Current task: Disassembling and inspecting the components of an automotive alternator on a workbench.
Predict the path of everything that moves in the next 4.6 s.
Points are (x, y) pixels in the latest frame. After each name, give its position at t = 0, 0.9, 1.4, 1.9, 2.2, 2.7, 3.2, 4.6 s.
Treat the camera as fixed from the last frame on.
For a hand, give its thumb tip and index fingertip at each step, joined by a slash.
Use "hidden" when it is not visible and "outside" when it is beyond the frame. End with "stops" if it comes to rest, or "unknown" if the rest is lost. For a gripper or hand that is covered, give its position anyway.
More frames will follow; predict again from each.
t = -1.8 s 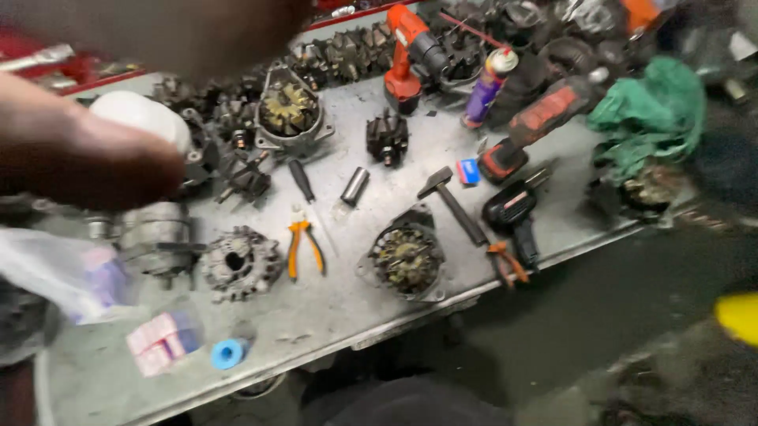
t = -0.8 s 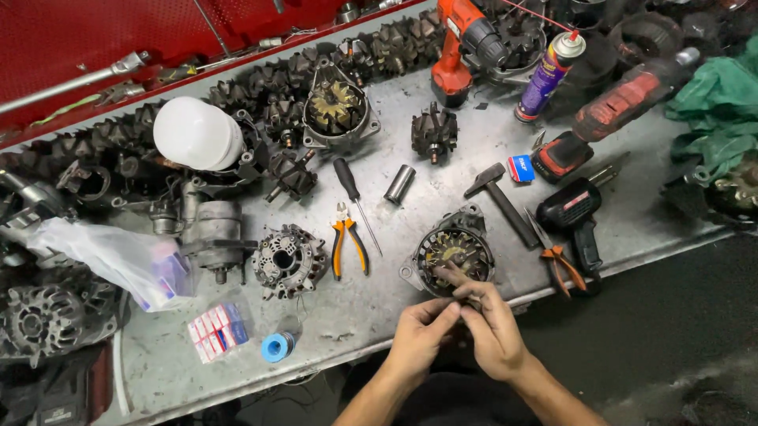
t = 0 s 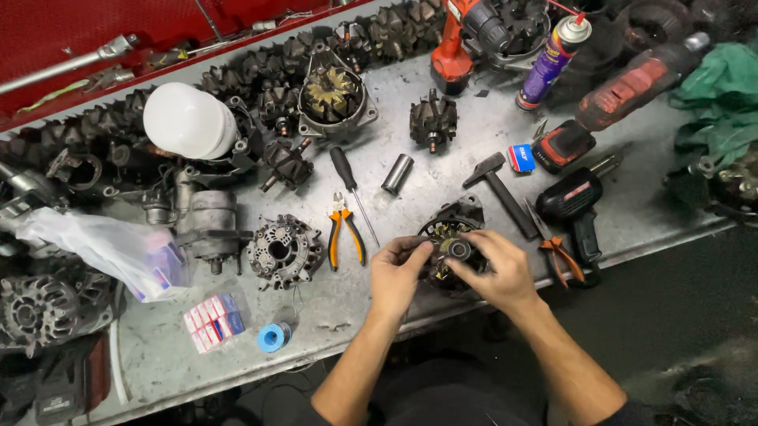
alternator housing with rotor: (454, 244) (454, 244) (445, 254) (449, 232) (444, 227) (438, 225) (444, 222) (430, 226)
small ball bearing: (459, 250) (460, 249) (522, 262) hidden hidden hidden hidden hidden
left hand: (432, 247)/(426, 244) (437, 278)/(432, 269) (465, 297)/(429, 234) (466, 270)/(437, 210) (457, 253)/(425, 206) (454, 243)/(430, 207) (452, 242)/(442, 207) (444, 269)/(426, 213)
right hand: (450, 260)/(463, 235) (452, 265)/(466, 239) (510, 270)/(520, 247) (471, 263)/(486, 234) (464, 241)/(478, 220) (455, 231)/(474, 214) (459, 234)/(478, 219) (436, 259)/(466, 252)

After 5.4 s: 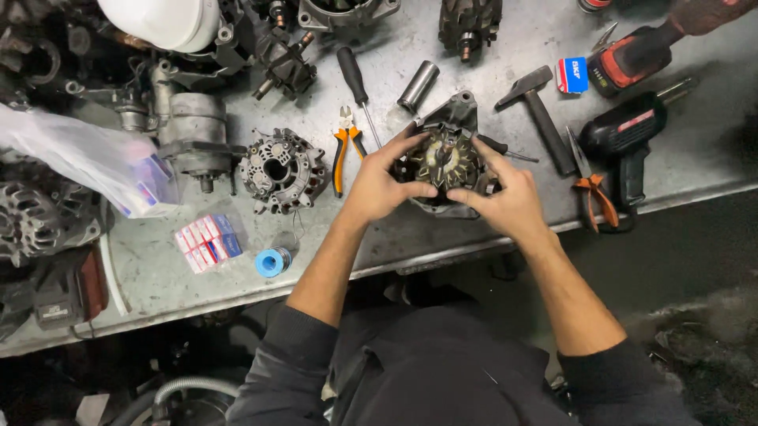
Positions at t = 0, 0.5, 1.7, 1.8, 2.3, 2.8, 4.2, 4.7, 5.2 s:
alternator housing with rotor: (449, 162) (436, 139) (428, 141) (427, 142) (430, 142) (428, 163) stops
left hand: (443, 197)/(427, 134) (440, 173)/(421, 116) (432, 159)/(417, 133) (431, 159)/(417, 134) (433, 159)/(421, 132) (445, 200)/(400, 140) (430, 180)/(417, 149) (425, 192)/(407, 151) (353, 239)/(333, 215)
right hand: (443, 196)/(470, 140) (435, 165)/(466, 139) (426, 169)/(454, 156) (425, 170)/(455, 157) (425, 171)/(455, 160) (438, 201)/(453, 174) (423, 165)/(419, 148) (442, 127)/(444, 110) (431, 82)/(414, 75)

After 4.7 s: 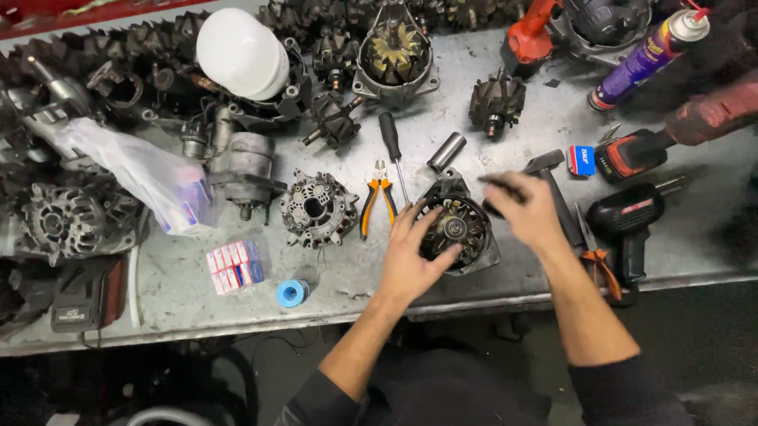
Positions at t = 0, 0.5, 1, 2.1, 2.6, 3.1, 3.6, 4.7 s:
steel deep socket: (447, 151) (443, 159) (474, 153) (471, 217) (474, 221) (464, 218) stops
hammer with dark handle: (558, 189) (558, 189) (558, 189) (557, 184) (557, 182) (532, 188) (507, 248) (515, 244)
left hand: (456, 248)/(444, 211) (387, 284)/(372, 259) (389, 294)/(384, 280) (502, 235)/(488, 222) (500, 253)/(498, 201) (488, 232)/(479, 221) (480, 232)/(482, 219) (478, 232)/(478, 217)
right hand: (476, 195)/(478, 181) (462, 155)/(447, 147) (483, 160)/(483, 138) (563, 218)/(570, 211) (557, 200)/(571, 197) (558, 213)/(558, 238) (545, 273)/(552, 266) (546, 274)/(566, 272)

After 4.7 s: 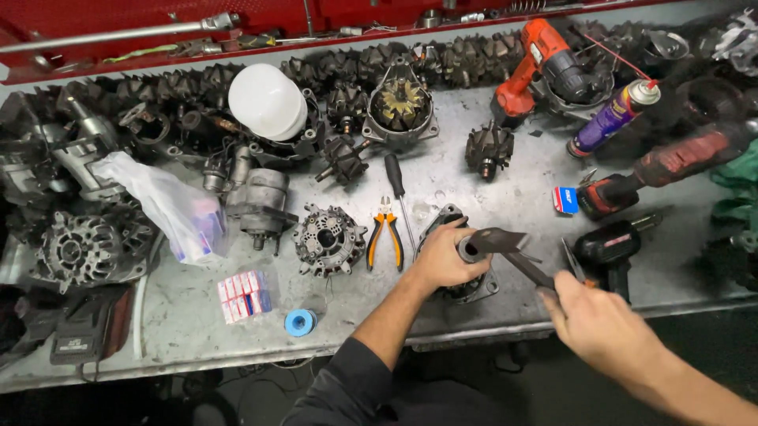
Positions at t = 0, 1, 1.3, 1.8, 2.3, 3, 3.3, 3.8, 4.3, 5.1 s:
hammer with dark handle: (523, 264) (526, 243) (515, 259) (537, 235) (568, 246) (524, 257) (518, 280) (548, 250) (556, 233) (543, 281)
right hand: (548, 296)/(565, 294) (566, 284)/(578, 267) (542, 294)/(560, 289) (572, 272)/(582, 261) (591, 285)/(594, 268) (565, 297)/(576, 281) (555, 319)/(575, 318) (581, 290)/(594, 277) (579, 271)/(585, 254) (573, 313)/(577, 290)

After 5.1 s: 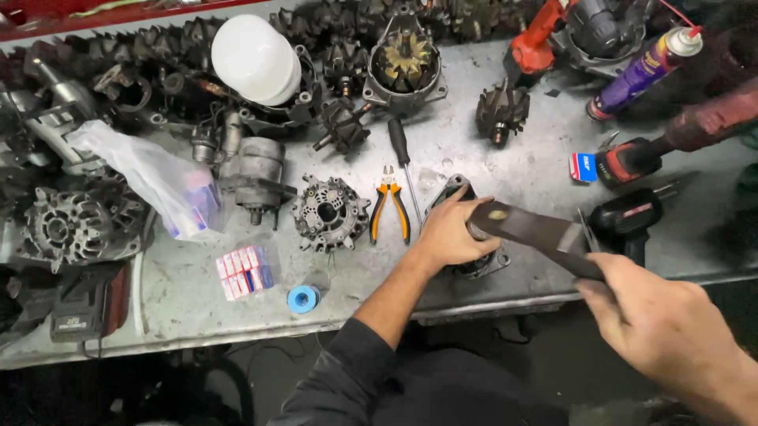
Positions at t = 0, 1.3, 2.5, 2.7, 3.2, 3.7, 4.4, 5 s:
steel deep socket: (478, 226) (481, 223) (481, 216) (481, 220) (435, 190) (385, 279) hidden hidden
hammer with dark handle: (561, 253) (573, 203) (580, 210) (536, 227) (627, 229) (572, 257) (564, 283) (574, 293)
left hand: (495, 236)/(493, 210) (494, 232)/(488, 217) (493, 233)/(486, 225) (494, 232)/(486, 225) (476, 199)/(477, 193) (407, 275)/(402, 272) (457, 258)/(453, 227) (475, 246)/(460, 222)
right hand: (591, 287)/(599, 262) (598, 244)/(606, 221) (616, 257)/(631, 248) (574, 262)/(591, 253) (658, 275)/(648, 288) (588, 287)/(579, 298) (570, 310)/(564, 325) (578, 326)/(571, 339)

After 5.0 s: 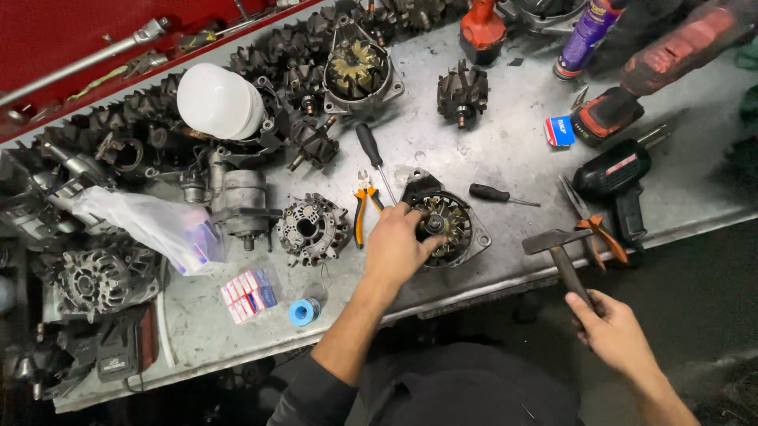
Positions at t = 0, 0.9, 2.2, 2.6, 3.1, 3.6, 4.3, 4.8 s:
steel deep socket: hidden hidden (425, 217) (440, 211) stops
hammer with dark handle: (566, 267) (556, 267) (558, 249) (563, 215) (475, 199) (487, 209) (485, 218) (489, 198)
left hand: (441, 240)/(424, 219) (452, 254)/(428, 222) (462, 239)/(433, 202) (462, 220)/(441, 198) (454, 217)/(438, 199) (452, 219)/(436, 199) (450, 221)/(434, 201) (452, 225)/(433, 206)
right hand: (574, 301)/(571, 315) (565, 300)/(560, 308) (574, 285)/(563, 297) (589, 258)/(586, 250) (513, 242)/(533, 224) (500, 245)/(513, 225) (517, 260)/(542, 249) (500, 245)/(528, 241)

